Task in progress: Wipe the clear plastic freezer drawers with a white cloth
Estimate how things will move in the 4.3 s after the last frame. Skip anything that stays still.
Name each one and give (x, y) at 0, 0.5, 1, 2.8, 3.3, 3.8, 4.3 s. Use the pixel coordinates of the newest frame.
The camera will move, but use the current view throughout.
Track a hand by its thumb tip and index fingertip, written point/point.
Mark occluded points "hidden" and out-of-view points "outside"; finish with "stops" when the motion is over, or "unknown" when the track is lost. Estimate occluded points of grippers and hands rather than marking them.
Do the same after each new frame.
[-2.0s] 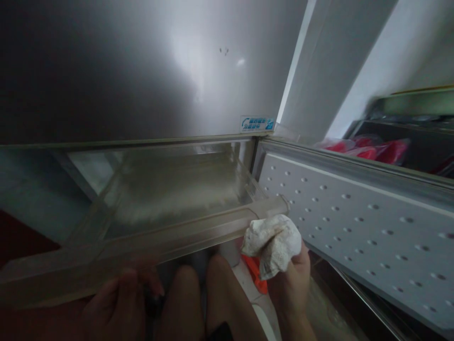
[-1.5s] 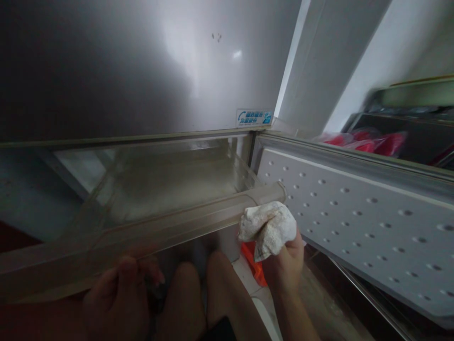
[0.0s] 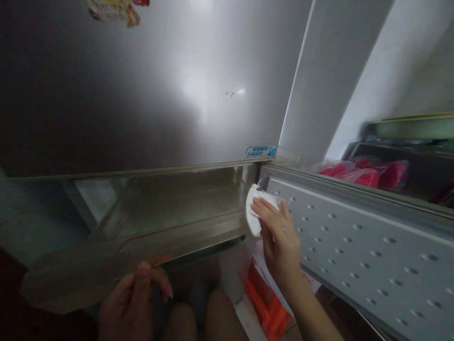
white cloth: (260, 207) (251, 209) (234, 216) (264, 206) (218, 220) (21, 274) (213, 223)
left hand: (147, 263)/(158, 297) (145, 265)/(158, 297) (148, 262)/(158, 296) (167, 268)/(166, 252) (178, 273)/(181, 254) unknown
right hand: (263, 220)/(252, 205) (250, 227)/(237, 210) (240, 229)/(224, 217) (266, 218)/(251, 208) (222, 239)/(202, 226) (11, 304)/(14, 275) (220, 242)/(194, 231)

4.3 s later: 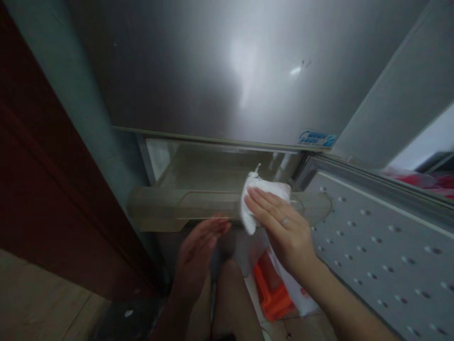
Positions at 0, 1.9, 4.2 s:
white cloth: (261, 197) (254, 200) (333, 211)
right hand: (264, 216)/(243, 200) (256, 222)/(237, 207) (331, 229)/(333, 209)

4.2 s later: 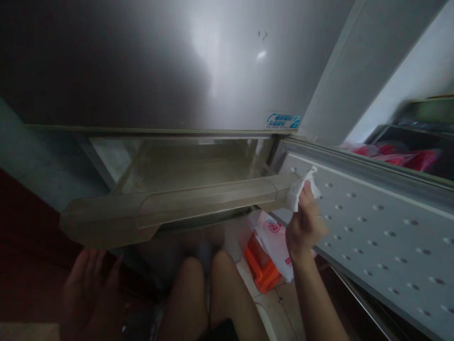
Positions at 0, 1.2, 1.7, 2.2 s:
white cloth: (302, 189) (136, 214) (102, 215) (152, 206)
right hand: (302, 206)/(302, 188) (140, 248)/(116, 230) (68, 259)/(68, 240) (142, 238)/(121, 220)

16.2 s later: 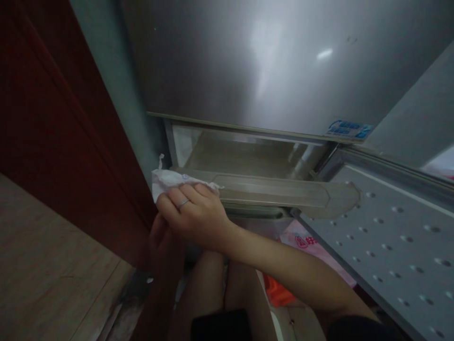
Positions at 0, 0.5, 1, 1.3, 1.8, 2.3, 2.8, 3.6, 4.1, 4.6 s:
white cloth: (177, 184) (179, 192) (183, 196) (190, 206) (183, 207) (182, 205) (188, 207) (176, 195) (184, 201) (179, 195)
right hand: (164, 202)/(167, 209) (164, 211)/(173, 217) (179, 226)/(171, 210) (200, 251)/(183, 241) (337, 217)/(344, 207) (327, 200)/(335, 180) (324, 203)/(331, 181) (324, 203)/(329, 182) (324, 203)/(331, 181) (320, 203)/(329, 181)

